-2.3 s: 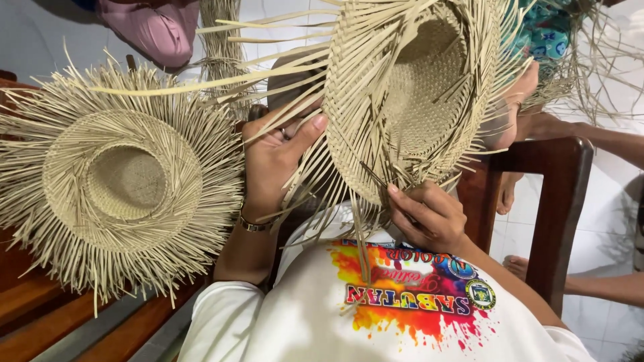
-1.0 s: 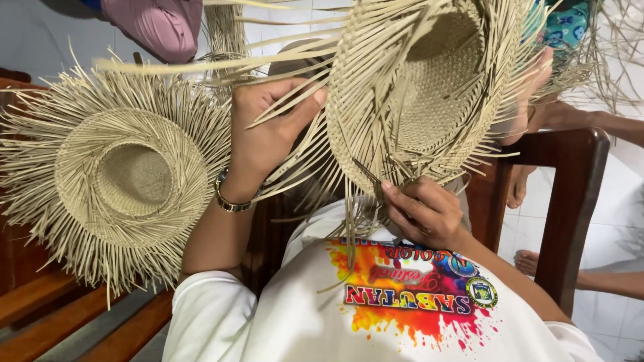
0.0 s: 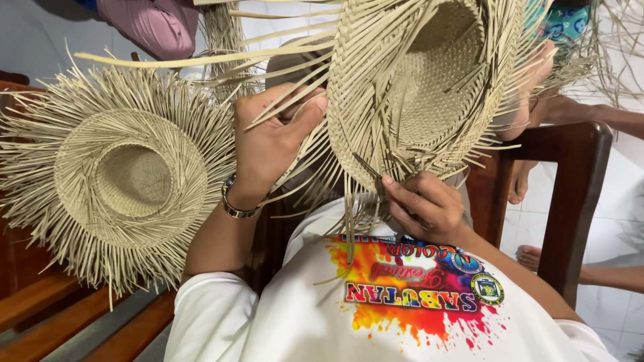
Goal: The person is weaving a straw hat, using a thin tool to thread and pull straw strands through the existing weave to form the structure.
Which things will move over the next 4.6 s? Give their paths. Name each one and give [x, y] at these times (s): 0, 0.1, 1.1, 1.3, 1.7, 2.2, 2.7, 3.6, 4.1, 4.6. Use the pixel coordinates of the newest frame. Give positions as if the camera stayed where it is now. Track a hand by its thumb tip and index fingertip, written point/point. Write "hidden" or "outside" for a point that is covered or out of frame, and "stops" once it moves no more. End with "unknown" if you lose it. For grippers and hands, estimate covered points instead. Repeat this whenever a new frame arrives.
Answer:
thin metal weaving tool with wooden handle: [376, 174] [376, 174] [359, 142] [355, 135] [362, 146] [368, 142] [363, 149] [365, 145] [367, 143] [370, 148]
left hand: [319, 101]/[325, 102] [321, 99]/[327, 102] [325, 97]/[331, 107] [336, 97]/[337, 102] [335, 104]/[341, 111] [321, 121]/[327, 124] [324, 121]/[326, 131] [320, 116]/[327, 119] [326, 116]/[331, 117] [333, 127]/[333, 132]
right hand: [391, 193]/[384, 186] [391, 193]/[384, 185] [399, 153]/[403, 119] [367, 162]/[362, 139] [368, 163]/[363, 160] [391, 171]/[378, 153] [389, 174]/[370, 155] [390, 172]/[373, 150] [388, 170]/[374, 150] [394, 173]/[377, 153]

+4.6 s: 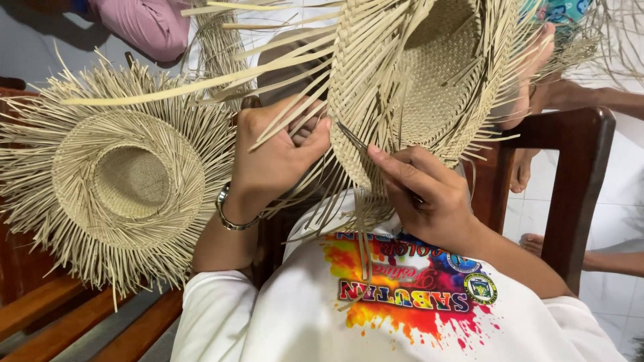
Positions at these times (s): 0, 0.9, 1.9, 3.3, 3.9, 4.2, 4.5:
partly woven straw hat: [424, 70] [425, 71] [415, 78] [417, 84] [409, 86] [415, 84] [418, 83]
left hand: [323, 125]/[323, 130] [326, 114]/[332, 111] [329, 118]/[332, 121] [324, 117]/[333, 132] [319, 136]/[336, 136] [334, 137]/[333, 150] [318, 134]/[324, 127]
right hand: [389, 170]/[370, 150] [391, 171]/[372, 152] [381, 168]/[369, 154] [383, 160]/[368, 146] [389, 155]/[368, 153] [384, 157]/[363, 149] [377, 157]/[359, 147]

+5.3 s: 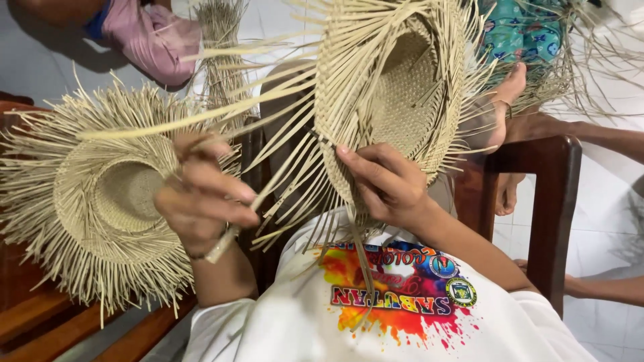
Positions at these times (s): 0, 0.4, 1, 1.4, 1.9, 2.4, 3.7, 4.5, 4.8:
partly woven straw hat: [396, 95] [394, 98] [395, 98] [397, 98] [401, 95] [402, 93] [418, 90] [405, 92] [406, 90]
thin metal weaving tool with wooden handle: [332, 144] [330, 143] [334, 142] [335, 141] [336, 141] [332, 142] [353, 148] [370, 177] [376, 180]
left hand: [224, 217]/[248, 226] [292, 134]/[295, 133] [301, 127]/[304, 123] [300, 127]/[300, 125] [277, 119]/[265, 118] [325, 144]/[318, 131] [342, 134]/[336, 128] [316, 128]/[313, 118] [317, 118]/[309, 115]
right hand: [356, 164]/[344, 151] [356, 164]/[336, 153] [355, 162]/[340, 148] [356, 161]/[341, 150] [354, 163]/[342, 150] [355, 162]/[338, 151] [369, 175]/[357, 158] [387, 197]/[373, 185] [395, 202]/[382, 187]

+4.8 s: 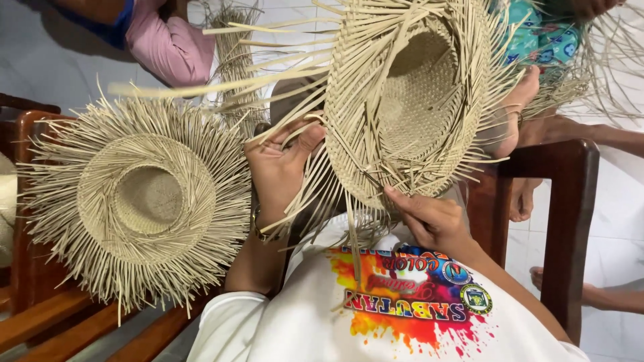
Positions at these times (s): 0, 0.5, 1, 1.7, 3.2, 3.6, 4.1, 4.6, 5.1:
partly woven straw hat: [410, 96] [410, 95] [413, 97] [408, 99] [407, 101] [409, 100] [407, 95] [407, 88] [408, 83]
thin metal weaving tool with wooden handle: [381, 184] [375, 183] [388, 187] [394, 195] [361, 156] [362, 155] [358, 153] [343, 134] [363, 143]
left hand: [321, 124]/[314, 121] [323, 122]/[314, 115] [327, 123]/[322, 110] [321, 119]/[318, 108] [324, 142]/[320, 124] [324, 142]/[321, 125] [328, 133]/[327, 117] [321, 131]/[319, 115] [316, 119]/[316, 110]
right hand: [401, 206]/[387, 191] [396, 203]/[381, 192] [402, 206]/[394, 192] [410, 215]/[400, 202] [387, 174]/[372, 164] [381, 171]/[370, 159] [372, 175]/[368, 158] [363, 162]/[354, 136] [375, 169]/[370, 146]

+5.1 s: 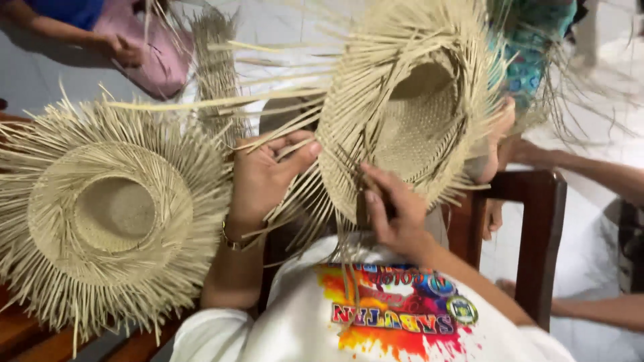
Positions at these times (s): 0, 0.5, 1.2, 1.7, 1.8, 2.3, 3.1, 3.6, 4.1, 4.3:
partly woven straw hat: [406, 113] [413, 122] [411, 118] [409, 118] [408, 119] [413, 119] [392, 111] [396, 123] [401, 125] [395, 125]
thin metal weaving tool with wooden handle: [357, 167] [377, 164] [391, 162] [370, 176] [377, 169] [402, 156] [360, 103] [392, 116] [363, 153] [363, 180]
left hand: [315, 144]/[314, 134] [327, 149]/[324, 133] [320, 146]/[317, 136] [321, 167]/[320, 148] [317, 163]/[317, 142] [322, 153]/[324, 146] [299, 160]/[304, 156] [314, 163]/[314, 166] [312, 168]/[319, 171] [307, 164]/[313, 165]
right hand: [369, 194]/[365, 171] [358, 177]/[365, 177] [366, 177]/[367, 180] [358, 190]/[365, 182] [362, 185]/[367, 179] [374, 171]/[380, 162] [350, 111]/[350, 108] [376, 129]/[371, 125] [349, 169]/[359, 172] [367, 191]/[356, 170]

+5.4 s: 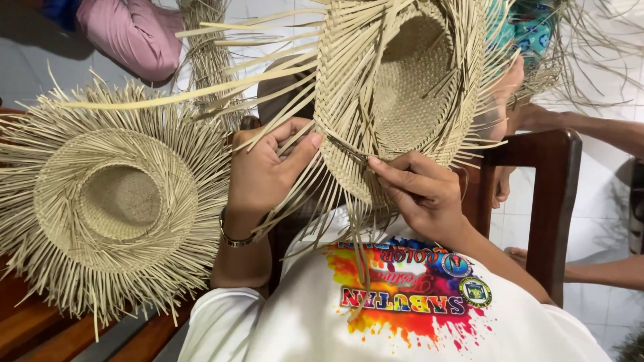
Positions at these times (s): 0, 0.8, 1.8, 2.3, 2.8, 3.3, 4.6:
left hand: [312, 141]/[320, 144] [322, 137]/[330, 140] [332, 139]/[335, 142] [329, 142]/[337, 148] [324, 143]/[336, 152] [325, 154]/[336, 162] [316, 140]/[318, 140]

